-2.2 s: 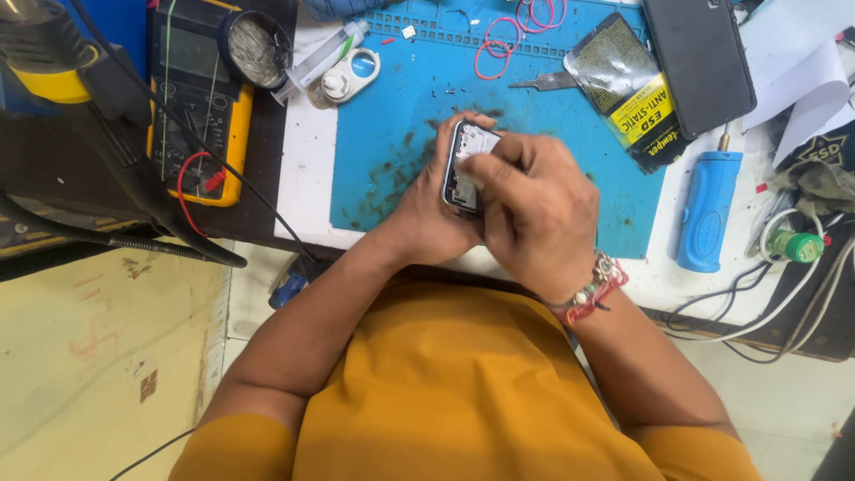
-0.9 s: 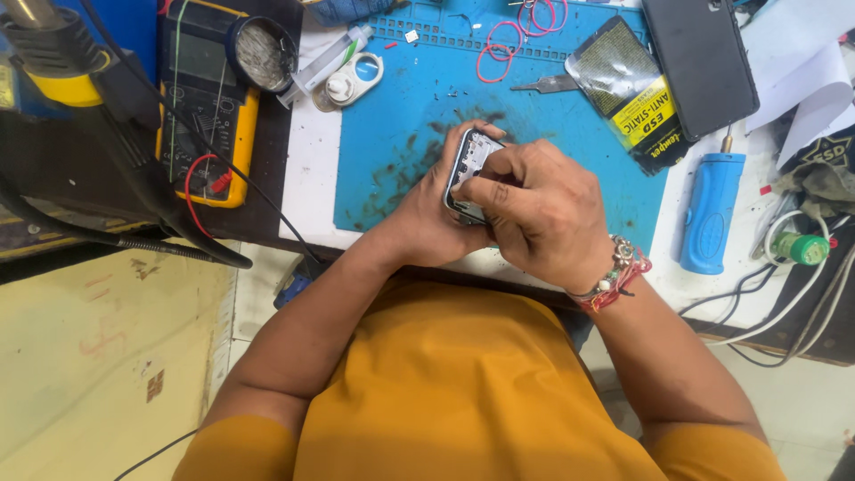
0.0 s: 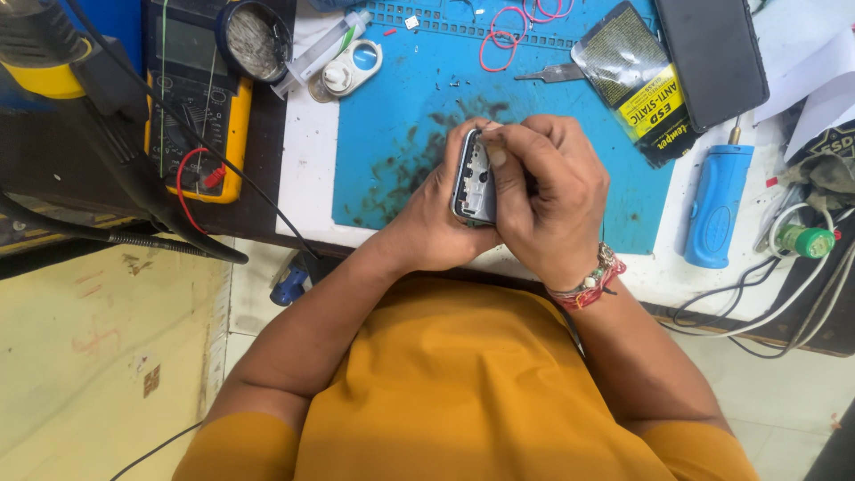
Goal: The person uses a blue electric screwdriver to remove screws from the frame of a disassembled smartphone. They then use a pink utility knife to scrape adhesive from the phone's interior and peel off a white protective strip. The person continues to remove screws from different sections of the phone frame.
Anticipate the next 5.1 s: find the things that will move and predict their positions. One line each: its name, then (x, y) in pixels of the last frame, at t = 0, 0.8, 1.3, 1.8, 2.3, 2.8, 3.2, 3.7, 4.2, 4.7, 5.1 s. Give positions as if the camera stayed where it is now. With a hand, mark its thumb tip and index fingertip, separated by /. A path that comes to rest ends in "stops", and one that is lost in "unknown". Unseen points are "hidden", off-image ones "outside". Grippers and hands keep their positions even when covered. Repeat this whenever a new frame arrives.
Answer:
disassembled smartphone frame: (484, 180) (482, 187) (507, 186) (506, 213) (526, 202) (529, 201) (527, 202) (526, 203) (524, 204) (522, 204) (530, 201)
left hand: (514, 234)/(485, 118) (508, 223)/(484, 129) (526, 227)/(477, 136) (419, 192)/(482, 170) (462, 206)/(524, 216) (476, 208)/(532, 226) (475, 209)/(529, 222) (476, 211)/(528, 221) (475, 214)/(525, 220) (475, 214)/(525, 221) (475, 216)/(519, 217)
right hand: (496, 144)/(496, 130) (499, 159)/(498, 130) (537, 152)/(539, 138) (574, 197)/(583, 181) (568, 143)/(572, 135) (572, 139)/(570, 133) (567, 138)/(565, 134) (559, 142)/(557, 136) (543, 147)/(546, 139) (532, 166)/(534, 158) (516, 198)/(516, 188)

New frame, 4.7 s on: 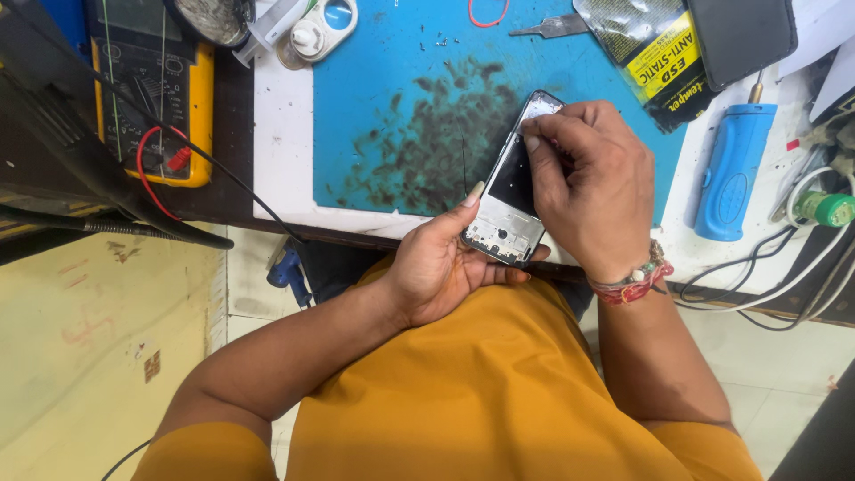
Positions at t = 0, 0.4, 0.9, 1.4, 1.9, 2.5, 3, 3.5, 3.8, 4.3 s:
disassembled smartphone frame: (520, 180) (528, 176) (527, 170) (528, 170) (529, 171) (532, 162) (531, 164) (530, 161) (526, 142) (521, 141)
left hand: (469, 191)/(524, 199) (468, 195)/(516, 195) (461, 190)/(507, 202) (459, 190)/(502, 213) (462, 189)/(514, 214) (458, 188)/(508, 200) (457, 187)/(505, 209) (456, 186)/(505, 205) (474, 184)/(505, 147) (484, 239)/(473, 132)
right hand: (530, 136)/(533, 128) (513, 174)/(512, 163) (486, 227)/(483, 211) (481, 247)/(475, 234) (494, 258)/(474, 239) (489, 225)/(486, 209) (484, 239)/(483, 226) (488, 232)/(485, 217) (512, 212)/(510, 201) (522, 156)/(522, 140)

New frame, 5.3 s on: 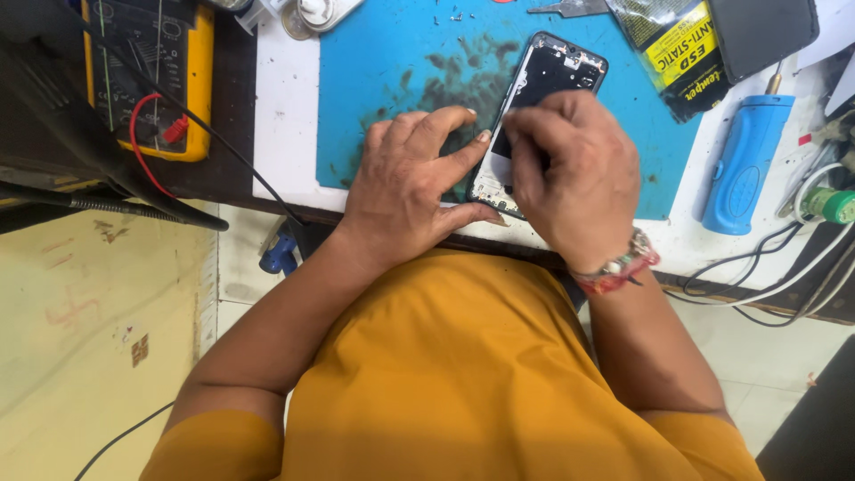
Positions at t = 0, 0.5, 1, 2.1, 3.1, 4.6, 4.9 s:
disassembled smartphone frame: (537, 126) (537, 126) (537, 126) (537, 126) (537, 126) (548, 124) (516, 139)
left hand: (495, 225)/(484, 141) (492, 225)/(483, 141) (488, 220)/(483, 139) (484, 215)/(486, 143) (497, 227)/(485, 143) (515, 234)/(491, 154) (438, 71)/(545, 66)
right hand: (516, 137)/(510, 125) (509, 153)/(501, 137) (503, 164)/(499, 143) (488, 197)/(486, 175) (532, 113)/(524, 105) (559, 159)/(560, 143) (575, 188)/(564, 160)

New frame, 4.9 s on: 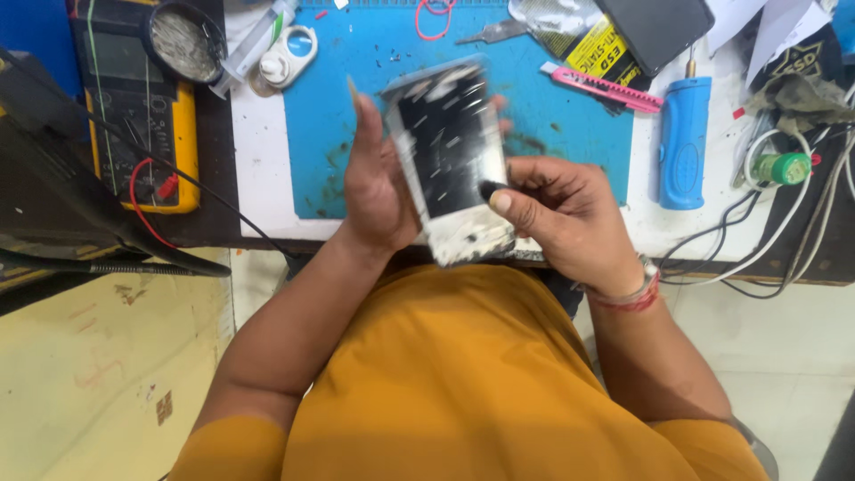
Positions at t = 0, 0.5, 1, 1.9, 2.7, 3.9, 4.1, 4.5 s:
disassembled smartphone frame: (450, 160) (412, 149) (378, 114) (366, 121) (366, 123) (375, 118) (378, 118) (383, 116)
blue electric screwdriver: (684, 142) (748, 142) (533, 267) (504, 272) (469, 248) (439, 225) stops
left hand: (364, 114)/(461, 98) (309, 83)/(428, 55) (254, 62)/(366, 11) (257, 79)/(345, 45) (257, 79)/(350, 49) (268, 77)/(371, 44) (271, 79)/(372, 42) (277, 83)/(379, 43)
right hand: (508, 194)/(497, 172) (707, 163)/(761, 132) (521, 285)/(527, 239) (478, 282)/(505, 252) (441, 260)/(470, 228) (412, 239)/(438, 197) stops

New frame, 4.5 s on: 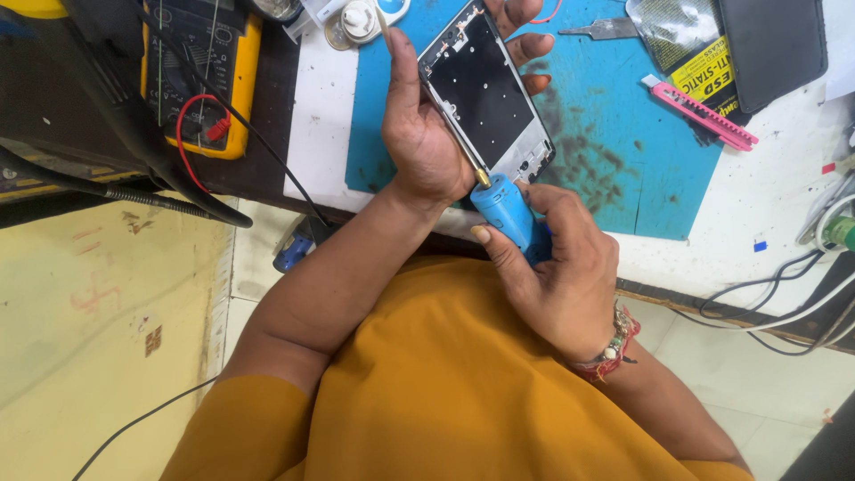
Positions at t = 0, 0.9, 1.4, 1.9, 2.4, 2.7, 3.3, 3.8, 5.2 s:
disassembled smartphone frame: (485, 96) (486, 100) (475, 102) (469, 99) (465, 98) (470, 95) (475, 94) (478, 93) (477, 104)
blue electric screwdriver: (512, 219) (536, 241) (577, 294) (561, 279) (532, 250) (516, 227) (507, 210) (516, 200) (600, 284)
left hand: (380, 37)/(498, 14) (378, 36)/(493, 13) (362, 31)/(475, 0) (357, 30)/(465, 1) (358, 33)/(467, 1) (363, 32)/(477, 3) (367, 35)/(484, 5) (370, 34)/(489, 6) (368, 29)/(480, 17)
right hand: (479, 231)/(523, 198) (506, 249)/(546, 215) (549, 298)/(585, 269) (530, 284)/(565, 257) (504, 257)/(540, 227) (491, 236)/(526, 200) (478, 220)/(516, 184) (484, 209)/(525, 174) (570, 288)/(611, 263)

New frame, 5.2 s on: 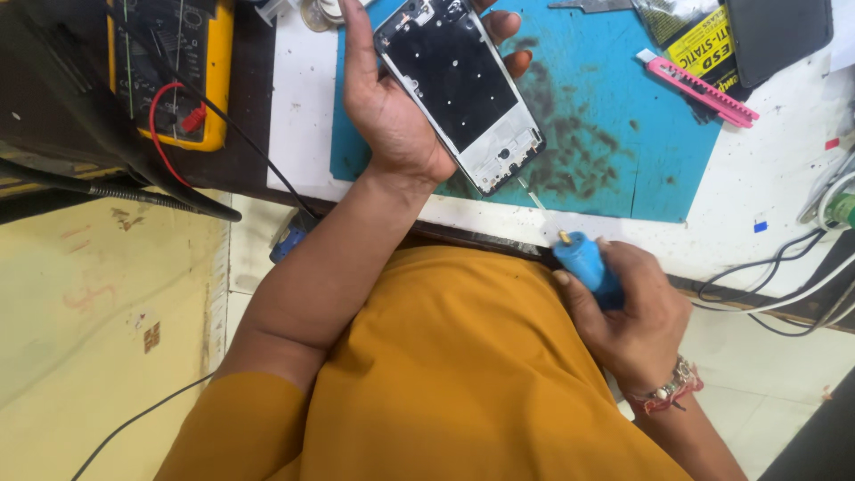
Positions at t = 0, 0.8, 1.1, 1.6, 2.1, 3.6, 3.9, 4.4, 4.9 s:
disassembled smartphone frame: (458, 91) (457, 93) (455, 92) (457, 90) (461, 87) (469, 87) (526, 118) (558, 152) (523, 72)
blue electric screwdriver: (593, 274) (605, 258) (603, 260) (602, 256) (591, 227) (588, 199) (618, 197) (726, 126) (583, 244)
left hand: (340, 14)/outside (342, 18)/outside (342, 15)/outside (343, 14)/outside (347, 4)/outside (354, 12)/outside (344, 50)/(493, 13) (504, 81)/(590, 138) (468, 51)/(552, 47)
right hand: (563, 278)/(604, 252) (574, 251)/(618, 235) (575, 256)/(619, 239) (570, 250)/(614, 234) (562, 226)/(607, 203) (552, 186)/(580, 153) (589, 187)/(601, 167) (663, 147)/(719, 102) (554, 254)/(586, 219)

